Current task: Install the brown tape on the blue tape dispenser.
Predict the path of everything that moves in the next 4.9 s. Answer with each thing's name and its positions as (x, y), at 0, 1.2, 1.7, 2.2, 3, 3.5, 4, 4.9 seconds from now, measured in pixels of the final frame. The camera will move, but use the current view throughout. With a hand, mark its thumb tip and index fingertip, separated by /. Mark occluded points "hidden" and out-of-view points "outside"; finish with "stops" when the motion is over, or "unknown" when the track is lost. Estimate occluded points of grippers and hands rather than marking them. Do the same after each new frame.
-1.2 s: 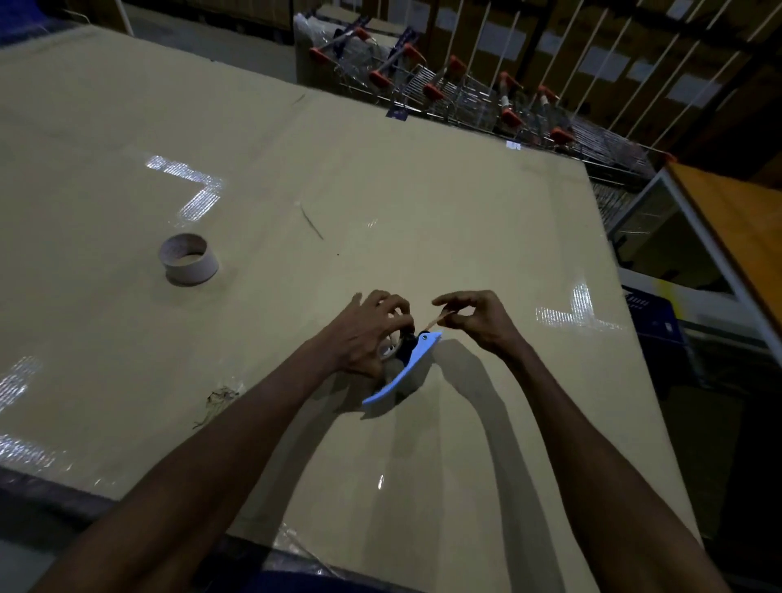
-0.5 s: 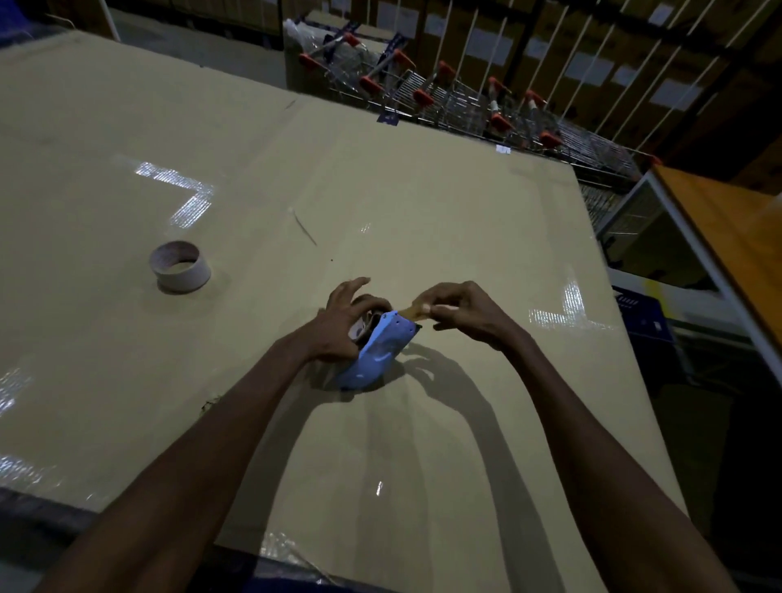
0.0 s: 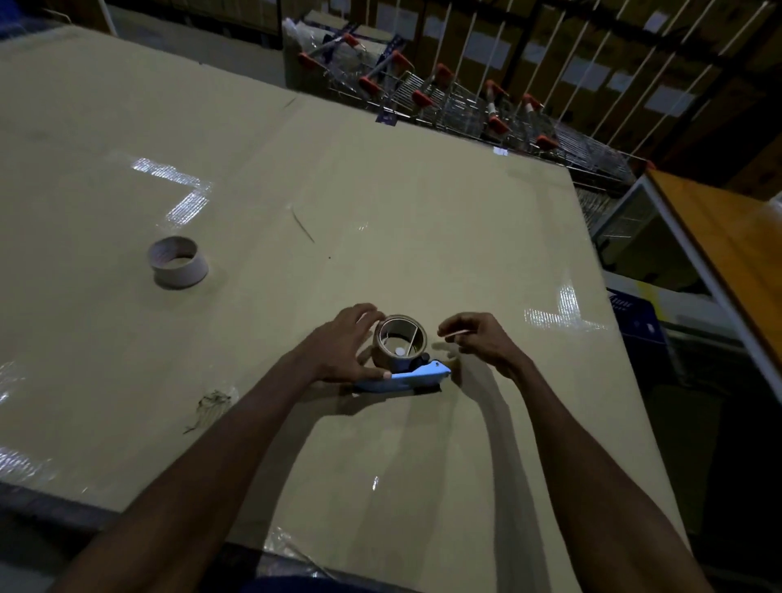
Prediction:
blue tape dispenser: (407, 375) (388, 336) (383, 323) (374, 317) (389, 315) (398, 347) (401, 349) (420, 357)
brown tape roll: (400, 342) (383, 307) (374, 299) (361, 296) (352, 316) (362, 346) (367, 353) (383, 364)
left hand: (389, 374)/(382, 318) (377, 340)/(370, 344) (376, 328)/(366, 334) (375, 324)/(369, 330) (394, 358)/(398, 322) (365, 327)/(357, 323) (352, 338)/(350, 337) (372, 350)/(368, 359)
right hand: (461, 346)/(444, 335) (450, 312)/(439, 305) (442, 315)/(434, 309) (394, 323)/(394, 317) (383, 309)/(393, 333) (400, 329)/(404, 350) (400, 329)/(395, 333) (417, 346)/(417, 340)

